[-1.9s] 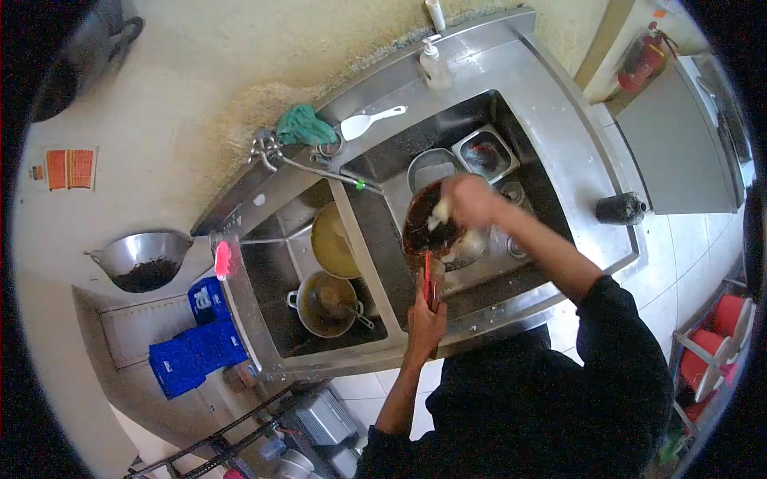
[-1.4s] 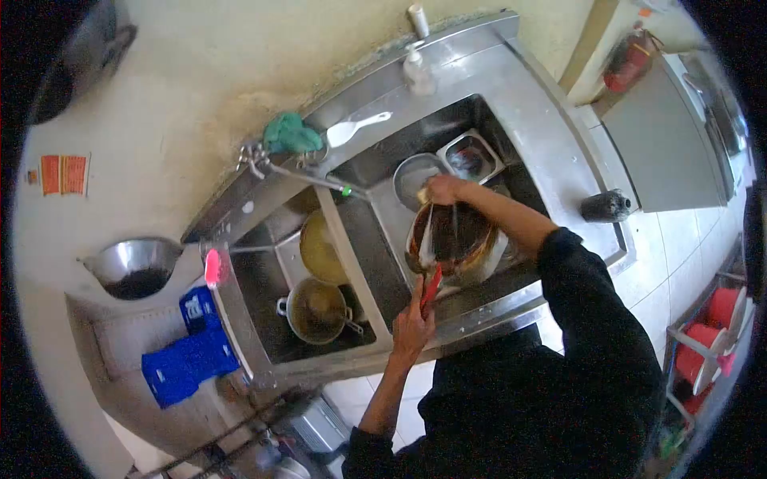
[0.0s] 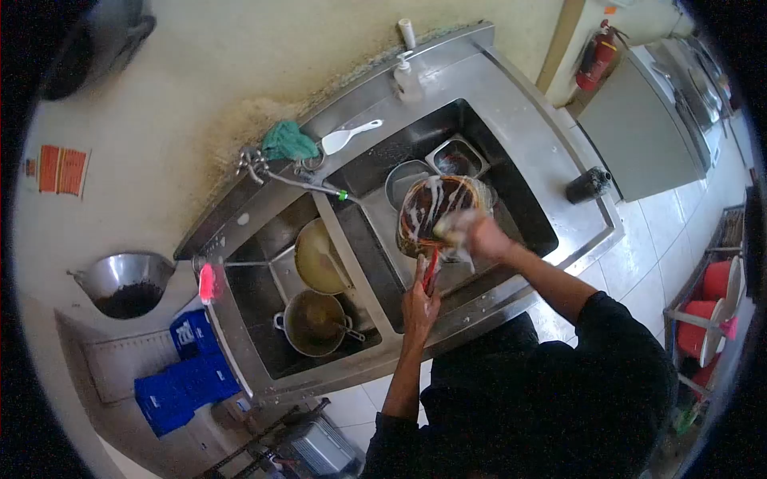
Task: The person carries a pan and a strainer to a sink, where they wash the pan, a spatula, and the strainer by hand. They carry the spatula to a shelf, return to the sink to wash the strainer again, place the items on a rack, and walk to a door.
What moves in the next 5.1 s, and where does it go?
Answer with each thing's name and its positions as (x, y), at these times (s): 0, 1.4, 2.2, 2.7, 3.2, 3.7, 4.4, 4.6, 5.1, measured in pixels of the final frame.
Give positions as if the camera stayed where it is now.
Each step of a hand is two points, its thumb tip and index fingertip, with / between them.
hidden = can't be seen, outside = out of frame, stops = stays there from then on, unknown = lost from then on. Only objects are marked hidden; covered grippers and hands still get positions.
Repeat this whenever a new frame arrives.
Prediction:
black frying pan with wooden handle: (443, 216) (419, 211) (406, 214) (411, 234) (410, 246) (403, 244) stops
red silicone spatula: (431, 269) (411, 269) (405, 271) (401, 272) hidden hidden hidden hidden hidden
yellow sponge: (446, 228) (390, 215) (389, 244) (438, 242) (442, 155) stops
left hand: (432, 285)/(417, 257) (420, 286)/(411, 282) (427, 283)/(414, 273) (425, 288)/(410, 280) (425, 278)/(422, 286) (417, 274)/(418, 279) (420, 272)/(422, 268) stops
right hand: (464, 233)/(449, 225) (369, 232)/(379, 235) (384, 268)/(388, 250) (439, 243)/(438, 232) (397, 188)/(401, 179) (313, 205)/(319, 194) (318, 209)/(322, 207) (315, 204)/(315, 203) (312, 202)/(311, 201)

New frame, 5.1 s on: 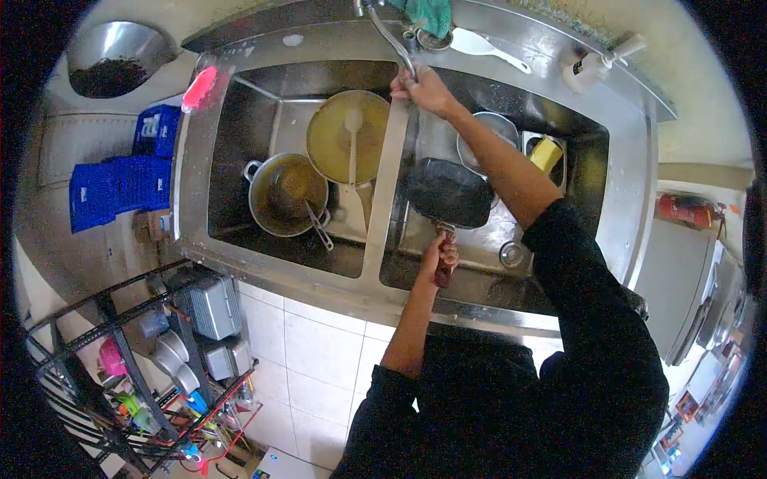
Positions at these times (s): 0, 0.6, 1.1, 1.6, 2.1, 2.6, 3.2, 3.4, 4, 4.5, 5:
black frying pan with wooden handle: (451, 194) (444, 191) (440, 186) (450, 154) (451, 142) (459, 146) (462, 173) (446, 184) (445, 199) (450, 165) (463, 124)
red silicone spatula: hidden (435, 223) (432, 208) (426, 184) (431, 170) (445, 182) (437, 204) (438, 220) hidden hidden hidden
left hand: (440, 231)/(448, 240) (453, 236)/(442, 239) (444, 234)/(429, 227) (458, 201)/(453, 209) (444, 186)/(439, 191) (456, 214)/(444, 209) (449, 231)/(447, 236) (443, 239)/(457, 249) (447, 256)/(452, 254) (449, 217)/(457, 220) (444, 169)/(452, 160)
right hand: (402, 81)/(401, 78) (408, 83)/(401, 80) (400, 89)/(396, 87) (394, 93)/(393, 89) (421, 79)/(424, 71) (430, 95)/(429, 83) (430, 86)/(427, 94) (454, 80)/(444, 86) (429, 118)/(418, 100) (411, 97)/(424, 108) (401, 94)/(412, 110)

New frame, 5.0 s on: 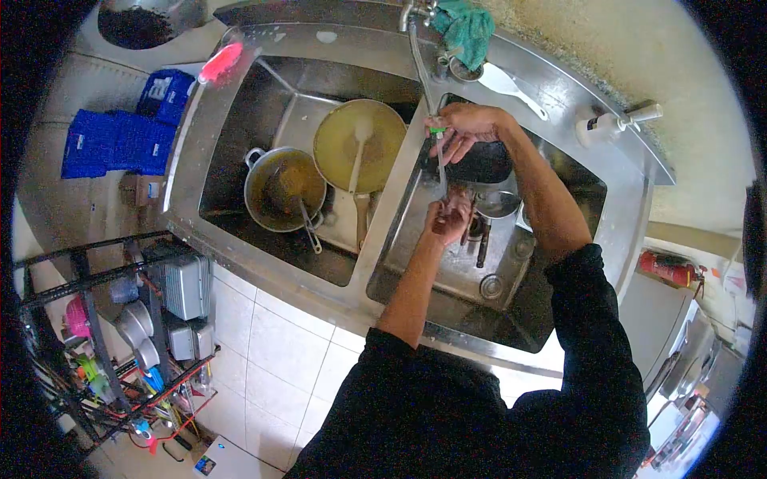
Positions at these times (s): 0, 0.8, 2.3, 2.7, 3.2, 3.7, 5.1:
black frying pan with wooden handle: (476, 158) (459, 187) (284, 384) (151, 354) (142, 294) (116, 311) (132, 269)
red silicone spatula: hidden (437, 232) (333, 337) (177, 334) (190, 372) (255, 397) (185, 391)
faucet hose with green clip: (423, 78) (428, 73) (227, 281) hidden hidden hidden hidden
left hand: (449, 197)/(459, 191) (439, 235)/(453, 252) (337, 360)/(324, 333) (198, 360)/(194, 337) (205, 380)/(204, 378) (259, 396)/(259, 395) (188, 392)/(192, 387)
right hand: (429, 119)/(433, 136) (436, 126)/(443, 124) (323, 381)/(308, 354) (202, 344)/(204, 324) (156, 299)/(165, 300) (131, 323)/(134, 320) (147, 279)/(144, 273)

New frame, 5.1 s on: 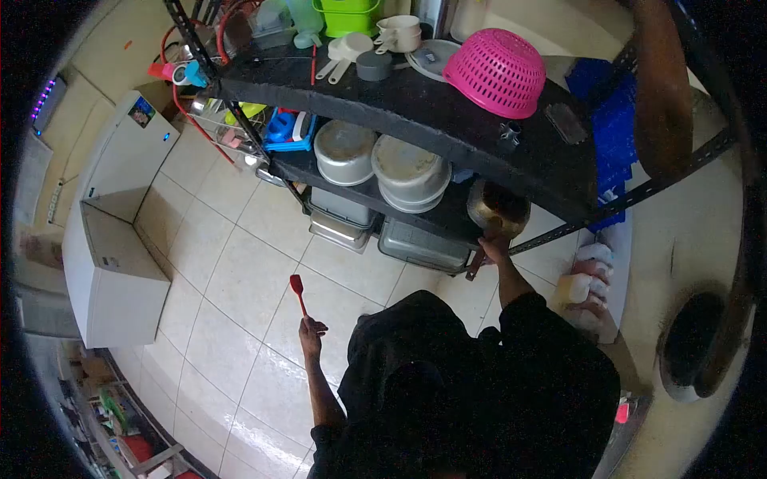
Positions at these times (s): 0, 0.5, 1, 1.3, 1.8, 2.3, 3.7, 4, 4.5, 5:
red silicone spatula: (301, 297) (324, 217) (253, 189) (231, 180) (217, 139) (218, 129) (217, 121) (223, 94) outside outside
left hand: (305, 316)/(315, 322) (318, 250)/(335, 259) (241, 221)/(254, 232) (224, 208)/(235, 220) (214, 166)/(218, 175) (208, 153)/(212, 166) (212, 146)/(212, 144) (207, 126)/(206, 115) (225, 186)/(225, 184) (222, 266)/(225, 267)
right hand: (480, 237)/(488, 229) (358, 246)/(360, 246) (258, 144)/(260, 159) (282, 184)/(287, 177) (212, 128)/(215, 122) (228, 112)/(229, 106) (204, 124)/(211, 111) (207, 98)/(214, 86) outside outside

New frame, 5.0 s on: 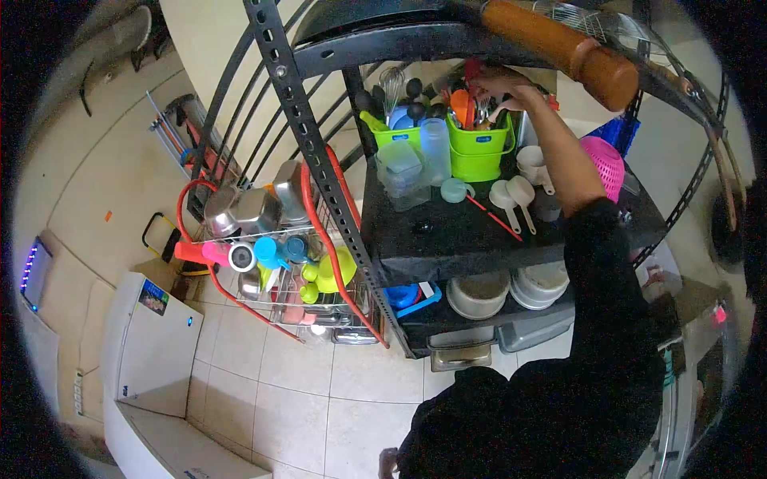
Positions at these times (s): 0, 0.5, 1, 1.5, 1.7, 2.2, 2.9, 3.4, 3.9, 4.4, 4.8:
red silicone spatula: (472, 86) (463, 109) (463, 109) hidden hidden hidden hidden hidden hidden hidden hidden
left hand: (394, 446)/(396, 446) (383, 452)/(381, 448) (408, 438)/(407, 439) (571, 409)/(568, 408) (634, 433)/(630, 432) unknown
right hand: (476, 88)/(469, 85) (502, 110)/(491, 97) (577, 455)/(576, 463) outside outside unknown

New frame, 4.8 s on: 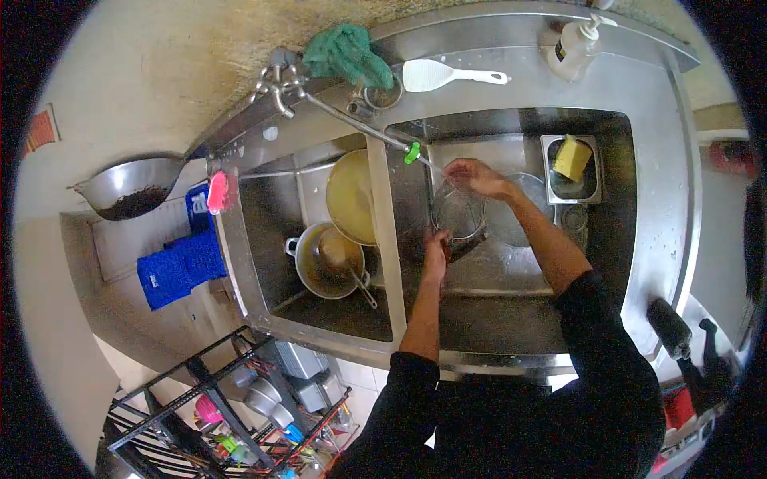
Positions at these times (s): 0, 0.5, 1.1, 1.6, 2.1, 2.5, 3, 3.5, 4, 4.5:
wire mesh strainer with orange handle: (459, 208) (457, 205) (460, 204) (452, 197) (444, 185) (446, 184) (445, 180) (457, 184) (447, 184) (449, 183)
left hand: (447, 232)/(435, 221) (446, 207)/(452, 200) (436, 211)/(444, 203) (428, 210)/(434, 203) (414, 205)/(429, 181) (413, 195)/(427, 172) (417, 191)/(427, 172) (434, 189)/(442, 179) stops
right hand: (453, 181)/(446, 178) (399, 163)/(411, 156) (415, 158)/(414, 147) (409, 160)/(408, 145) (405, 164)/(413, 153) (408, 164)/(418, 153) (414, 158)/(417, 145) (410, 163)/(418, 152) (410, 165)/(422, 153) (409, 169)/(424, 156)

